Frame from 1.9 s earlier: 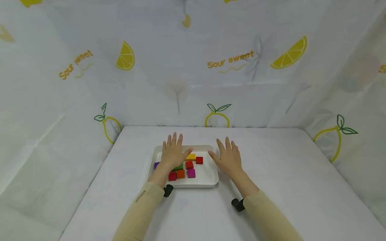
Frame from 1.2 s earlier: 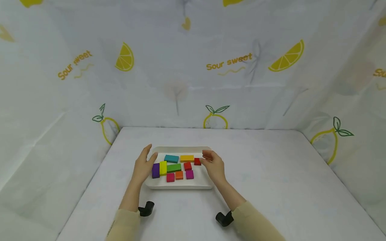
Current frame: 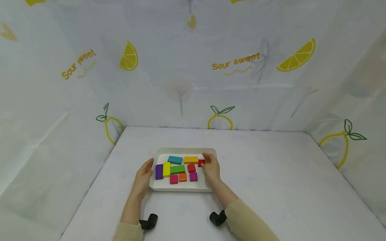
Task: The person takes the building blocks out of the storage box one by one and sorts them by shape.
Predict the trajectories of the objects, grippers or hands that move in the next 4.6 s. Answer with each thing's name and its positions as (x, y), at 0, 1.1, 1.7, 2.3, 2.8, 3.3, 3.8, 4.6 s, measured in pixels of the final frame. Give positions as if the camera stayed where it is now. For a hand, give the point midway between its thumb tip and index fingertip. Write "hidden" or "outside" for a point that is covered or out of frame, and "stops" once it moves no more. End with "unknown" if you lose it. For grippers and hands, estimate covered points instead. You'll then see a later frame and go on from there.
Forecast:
dark red square block: (201, 163) (201, 164) (200, 164) (202, 159) (223, 146) (224, 155) (224, 157) (223, 158)
right hand: (208, 160) (206, 164) (205, 164) (207, 158) (228, 146) (229, 154) (229, 156) (228, 157)

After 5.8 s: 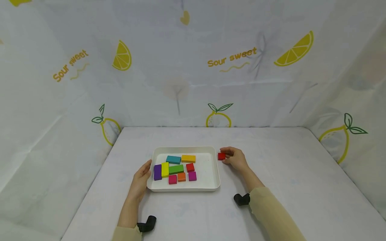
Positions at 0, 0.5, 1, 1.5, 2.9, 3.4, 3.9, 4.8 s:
bright red square block: (190, 167) (190, 167) (190, 167) (190, 167) (189, 167) (190, 167) (193, 160) (222, 157)
right hand: (227, 156) (229, 150) (203, 157) (194, 164) (191, 166) (192, 166) (196, 159) (227, 156)

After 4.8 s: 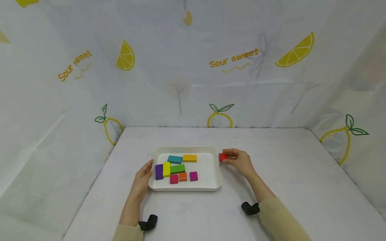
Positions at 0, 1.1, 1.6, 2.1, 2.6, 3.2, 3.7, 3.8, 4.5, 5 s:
bright red square block: (223, 157) (224, 166) stops
magenta square block: (194, 176) (194, 176) (194, 176) (194, 176) (194, 176) (194, 176) (193, 176) (193, 176) (193, 175) (204, 164)
right hand: (228, 156) (228, 165) (228, 165) (227, 161) (206, 164) (194, 172) (195, 175) (195, 176) (196, 175) (207, 164)

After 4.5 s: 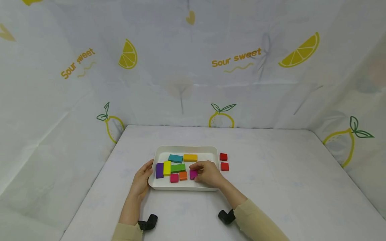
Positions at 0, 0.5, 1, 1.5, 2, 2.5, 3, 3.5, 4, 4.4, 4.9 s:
magenta square block: (194, 175) (205, 163) (220, 162) (227, 173) (227, 175) stops
right hand: (196, 175) (208, 164) (224, 163) (231, 173) (230, 176) (230, 177) (230, 177) (230, 177) (229, 177) (229, 177) (226, 164)

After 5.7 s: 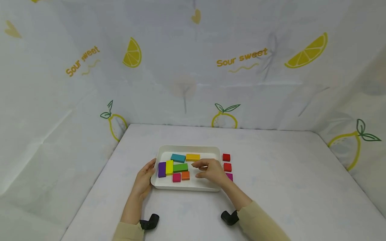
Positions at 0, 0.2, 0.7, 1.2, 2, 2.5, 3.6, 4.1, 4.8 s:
orange square block: (185, 175) (185, 175) (185, 175) (186, 175) (187, 176) (191, 175) (197, 169) (219, 164) (233, 177)
right hand: (198, 171) (195, 173) (193, 174) (192, 174) (193, 175) (196, 174) (201, 168) (224, 164) (238, 177)

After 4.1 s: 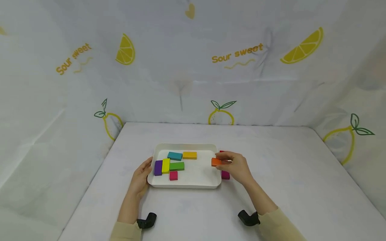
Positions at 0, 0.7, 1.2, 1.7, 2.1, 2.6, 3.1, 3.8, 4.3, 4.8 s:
orange square block: (216, 162) (230, 174) (228, 179) (227, 183) stops
right hand: (221, 162) (235, 174) (232, 180) (231, 184) (231, 186) (231, 186) (231, 187) (229, 178) (203, 173) (184, 172)

